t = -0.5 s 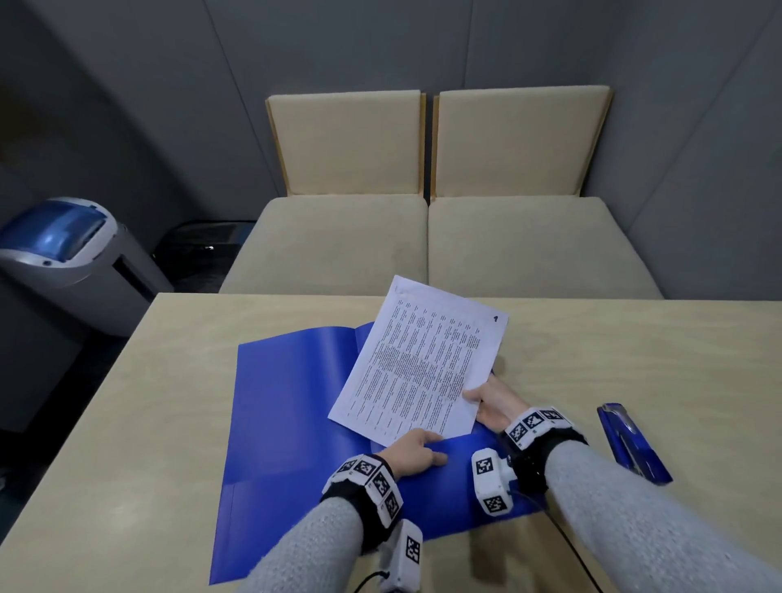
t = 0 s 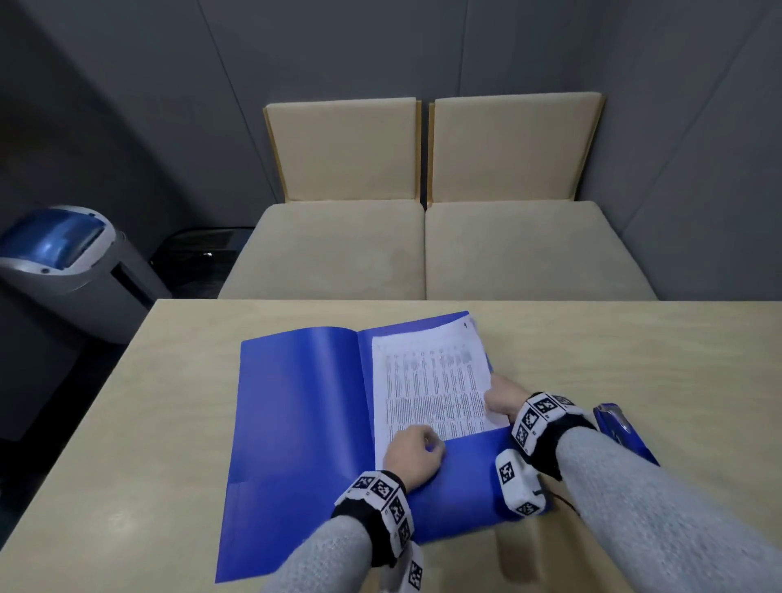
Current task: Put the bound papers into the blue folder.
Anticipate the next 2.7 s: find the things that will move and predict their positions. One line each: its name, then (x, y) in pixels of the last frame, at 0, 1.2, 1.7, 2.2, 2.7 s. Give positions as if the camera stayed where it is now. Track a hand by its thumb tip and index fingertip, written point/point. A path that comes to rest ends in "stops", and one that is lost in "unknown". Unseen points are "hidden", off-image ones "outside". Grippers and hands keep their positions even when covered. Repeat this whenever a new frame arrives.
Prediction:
stapled printed papers: (434, 391) (451, 410) (469, 435) (469, 435) hidden
blue plastic folder: (369, 438) (388, 441) (389, 443) (435, 432) (447, 420)
left hand: (438, 444)/(437, 448) (386, 403)/(379, 411) (256, 446)/(234, 467) (387, 376)/(409, 403) (437, 493)/(432, 440)
right hand: (473, 397)/(471, 388) (516, 409)/(518, 393) (522, 437)/(534, 425) (518, 398)/(512, 427) (502, 390)/(505, 410)

